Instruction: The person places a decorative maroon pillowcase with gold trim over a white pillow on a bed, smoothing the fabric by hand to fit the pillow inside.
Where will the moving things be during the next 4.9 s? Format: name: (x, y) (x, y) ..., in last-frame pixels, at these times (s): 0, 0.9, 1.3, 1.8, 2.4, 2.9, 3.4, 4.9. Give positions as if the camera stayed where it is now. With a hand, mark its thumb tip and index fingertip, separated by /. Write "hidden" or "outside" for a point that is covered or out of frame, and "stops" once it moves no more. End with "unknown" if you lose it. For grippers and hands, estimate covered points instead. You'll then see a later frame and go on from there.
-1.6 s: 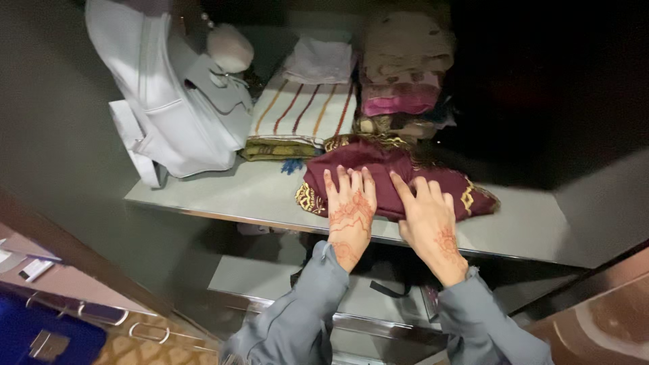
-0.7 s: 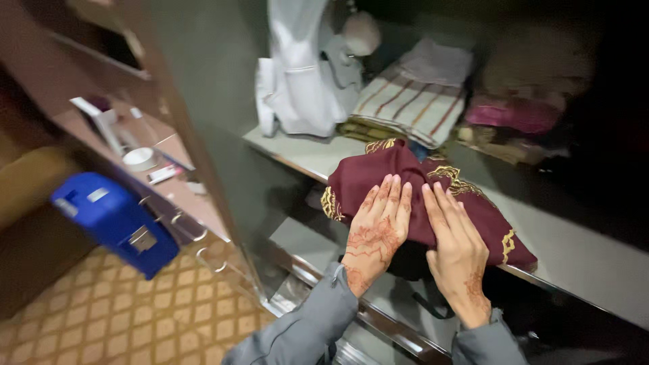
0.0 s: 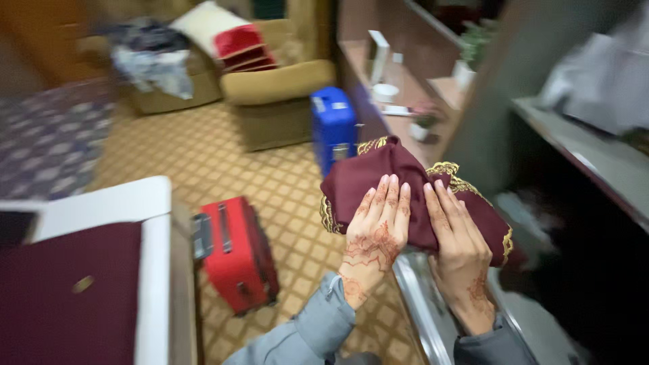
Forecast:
maroon pillowcase with gold trim: (416, 198) (69, 301) outside outside outside outside outside (44, 328)
left hand: (400, 216)/(404, 181) (78, 325)/(43, 300) outside outside outside outside outside (65, 359)/(51, 348)
right hand: (443, 236)/(429, 186) (132, 292)/(50, 288) (36, 342)/outside (7, 333)/outside outside outside (9, 325)/outside (105, 314)/(96, 312)

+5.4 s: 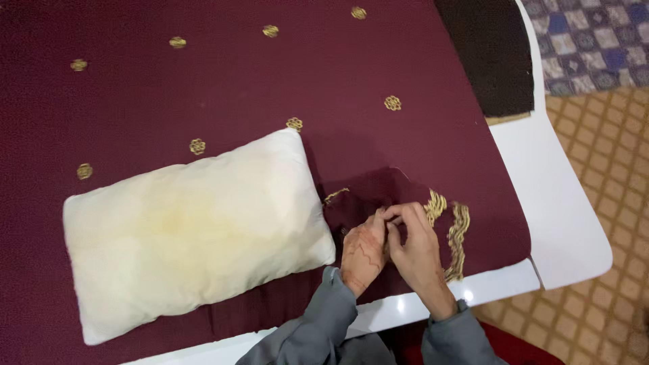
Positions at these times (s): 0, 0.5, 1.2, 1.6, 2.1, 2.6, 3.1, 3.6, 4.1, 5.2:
maroon pillowcase with gold trim: (396, 211) (371, 222) (357, 185) (253, 173) (201, 221) (239, 216) (251, 203) (277, 170) (196, 145) (214, 204)
left hand: (389, 237)/(383, 209) (360, 178)/(351, 185) (319, 139)/(313, 132) (185, 162)/(173, 141) (123, 213)/(111, 193) (214, 218)/(170, 186) (236, 189)/(234, 181) (209, 173)/(211, 167) (22, 107)/(22, 91) (255, 172)/(246, 161)
right hand: (391, 225)/(388, 214) (371, 223)/(392, 174) (409, 145)/(403, 131) (300, 144)/(293, 124) (213, 223)/(188, 190) (228, 198)/(219, 179) (261, 154)/(250, 143) (312, 80)/(301, 68) (315, 90)/(316, 77) (255, 153)/(250, 144)

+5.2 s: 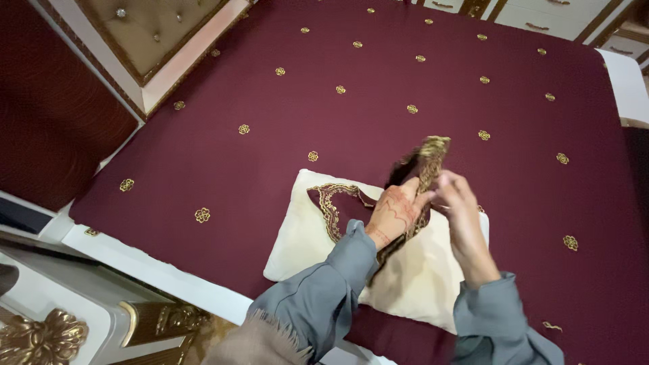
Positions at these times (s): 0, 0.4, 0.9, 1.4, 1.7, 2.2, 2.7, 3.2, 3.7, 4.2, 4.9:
maroon pillowcase with gold trim: (385, 203) (379, 200) (385, 218) (392, 217) (387, 213) (299, 145) (291, 215) (301, 224) (302, 225) (300, 224) (291, 215)
left hand: (431, 193)/(422, 185) (417, 190)/(415, 189) (410, 196)/(413, 186) (414, 213)/(396, 198) (382, 219)/(372, 208) (273, 165)/(269, 131) (323, 230)/(322, 214) (370, 256)/(360, 230) (374, 261)/(362, 232) (366, 262)/(339, 233) (298, 268)/(292, 252)
right hand: (444, 179)/(435, 174) (413, 204)/(428, 183) (412, 210)/(417, 185) (428, 196)/(424, 185) (412, 194)/(407, 174) (326, 131)/(319, 118) (369, 193)/(371, 186) (379, 235)/(381, 208) (381, 245)/(382, 213) (377, 213)/(378, 201) (366, 183)/(364, 173)

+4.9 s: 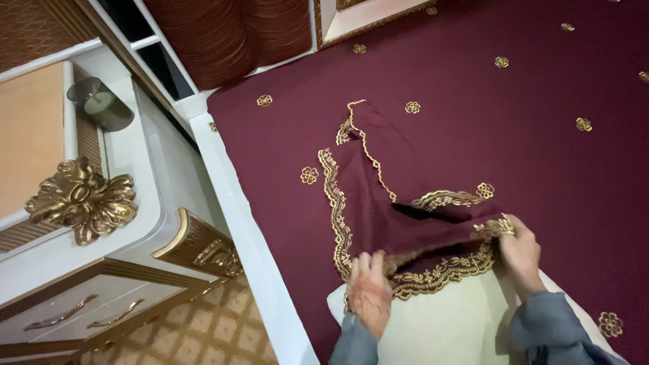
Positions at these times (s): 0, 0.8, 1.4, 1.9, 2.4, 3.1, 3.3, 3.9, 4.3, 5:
maroon pillowcase with gold trim: (396, 213) (395, 204) (397, 216) (392, 212) (411, 221) (416, 220) (416, 218) (405, 216) (404, 213) (420, 199)
white pillow: (472, 335) (503, 338) (538, 352) (517, 357) outside outside outside outside (528, 354) (534, 338)
left hand: (378, 273)/(380, 253) (418, 274)/(407, 248) (473, 251)/(473, 231) (477, 240)/(486, 231) (488, 278)/(496, 261) (477, 293)/(484, 270) (474, 280)/(486, 253) (472, 257)/(486, 243) (463, 284)/(477, 266) (467, 277)/(464, 254)
right hand: (500, 228)/(502, 214) (474, 232)/(503, 223) (486, 265)/(502, 242) (467, 274)/(474, 250) (481, 272)/(488, 267) (493, 272)/(502, 260) (493, 271)/(508, 257) (492, 276)/(489, 262) (536, 271)/(528, 243) (534, 254)/(539, 238)

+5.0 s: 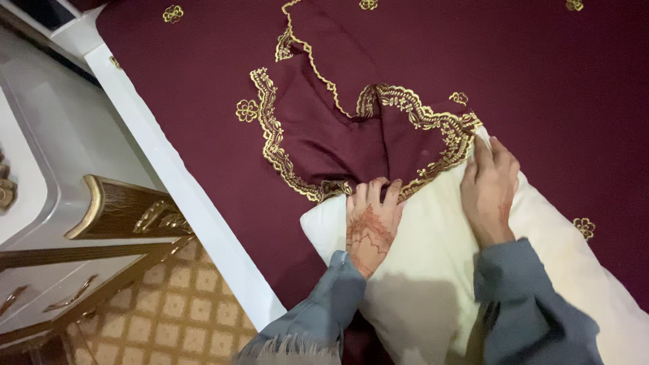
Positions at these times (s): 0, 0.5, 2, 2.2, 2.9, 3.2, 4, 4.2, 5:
maroon pillowcase with gold trim: (345, 127) (348, 132) (363, 117) (363, 117) (386, 125) (396, 129) (379, 147) (375, 147) (349, 156)
white pillow: (461, 274) (477, 255) (474, 243) (480, 245) (506, 259) (523, 265) (540, 301) (481, 296) (481, 296)
left hand: (405, 203)/(399, 179) (393, 220)/(393, 187) (357, 191)/(349, 175) (347, 189)/(337, 178) (355, 200)/(355, 192) (385, 210)/(389, 193) (418, 233)/(416, 209) (418, 238)/(441, 203) (435, 242)/(427, 207)
right hand: (473, 158)/(477, 139) (394, 231)/(403, 195) (356, 242)/(361, 197) (357, 238)/(356, 201) (407, 218)/(405, 189) (402, 221)/(404, 210) (444, 176)/(447, 170) (466, 181)/(473, 176) (456, 155)/(455, 145)

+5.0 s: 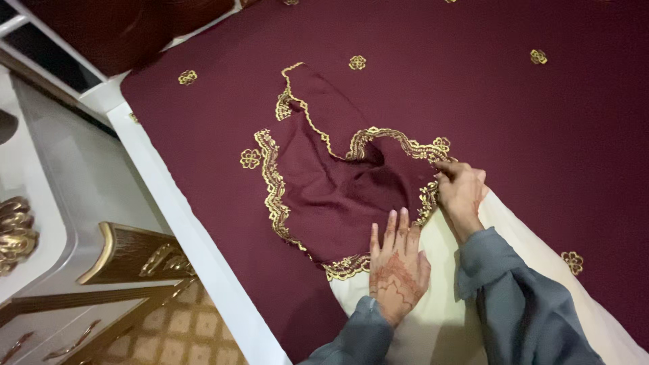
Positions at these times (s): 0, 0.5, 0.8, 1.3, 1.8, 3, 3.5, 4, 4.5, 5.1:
maroon pillowcase with gold trim: (340, 177) (343, 173) (345, 169) (318, 165) (313, 162) (368, 154) (363, 151) (373, 158) (378, 139) (381, 137)
white pillow: (472, 309) (472, 309) (469, 302) (476, 288) (479, 286) (484, 308) (493, 306) (502, 301) (502, 277) (495, 278)
left hand: (423, 255)/(413, 221) (418, 247)/(413, 214) (422, 235)/(414, 205) (429, 154)/(430, 127) (408, 142)/(420, 140) (454, 222)/(455, 188) (403, 238)/(411, 204) (449, 239)/(456, 214) (381, 236)/(385, 214) (359, 222)/(337, 209)
right hand: (441, 172)/(440, 163) (463, 177)/(468, 169) (463, 172)/(478, 173) (438, 189)/(456, 169) (434, 193)/(447, 174) (478, 204)/(476, 189) (417, 259)/(429, 224) (455, 214)/(462, 217) (436, 216)/(443, 199) (380, 259)/(383, 218)

